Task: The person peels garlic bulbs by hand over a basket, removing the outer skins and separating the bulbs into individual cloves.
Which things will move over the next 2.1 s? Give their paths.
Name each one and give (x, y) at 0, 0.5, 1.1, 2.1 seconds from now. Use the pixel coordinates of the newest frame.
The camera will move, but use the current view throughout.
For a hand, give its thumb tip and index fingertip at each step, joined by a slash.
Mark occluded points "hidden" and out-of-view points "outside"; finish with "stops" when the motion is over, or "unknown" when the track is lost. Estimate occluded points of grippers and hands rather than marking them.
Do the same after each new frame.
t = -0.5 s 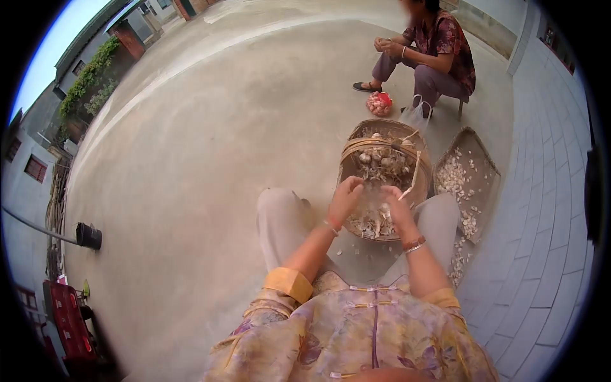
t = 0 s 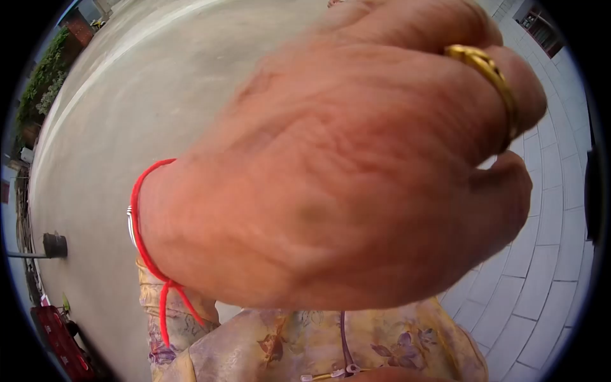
left hand: (434, 219)/(478, 203) (426, 215)/(466, 202) (388, 193)/(427, 164) (333, 175)/(332, 164)

